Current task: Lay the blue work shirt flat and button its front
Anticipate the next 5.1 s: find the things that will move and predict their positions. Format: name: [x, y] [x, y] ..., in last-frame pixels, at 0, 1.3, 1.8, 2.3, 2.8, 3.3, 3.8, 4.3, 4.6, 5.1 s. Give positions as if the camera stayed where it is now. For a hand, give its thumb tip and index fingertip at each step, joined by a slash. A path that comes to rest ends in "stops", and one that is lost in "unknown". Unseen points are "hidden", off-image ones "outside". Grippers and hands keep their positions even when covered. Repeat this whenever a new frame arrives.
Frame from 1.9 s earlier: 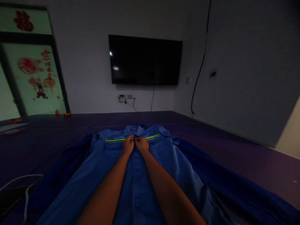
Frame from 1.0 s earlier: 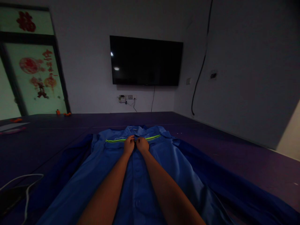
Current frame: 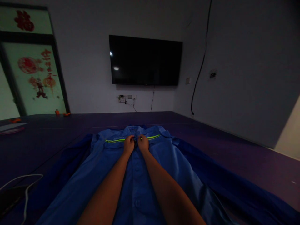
left hand: [132, 140]/[135, 136] [132, 152]/[134, 149] [131, 153]/[133, 154] [131, 152]/[134, 154] [133, 148]/[136, 148] [133, 151]/[135, 147] stops
right hand: [139, 137]/[138, 137] [135, 152]/[135, 147] [136, 153]/[134, 153] stops

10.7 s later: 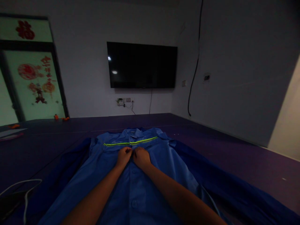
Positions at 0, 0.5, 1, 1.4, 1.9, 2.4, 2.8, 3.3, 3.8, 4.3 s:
right hand: [135, 154]/[136, 154] [135, 154]/[135, 154] [135, 154]/[135, 154] [135, 154]/[136, 154] [136, 153]/[136, 154] [135, 153]/[136, 154] [137, 153]/[136, 154] [137, 153]/[136, 154] [136, 153]/[135, 147] [139, 152]/[135, 151]

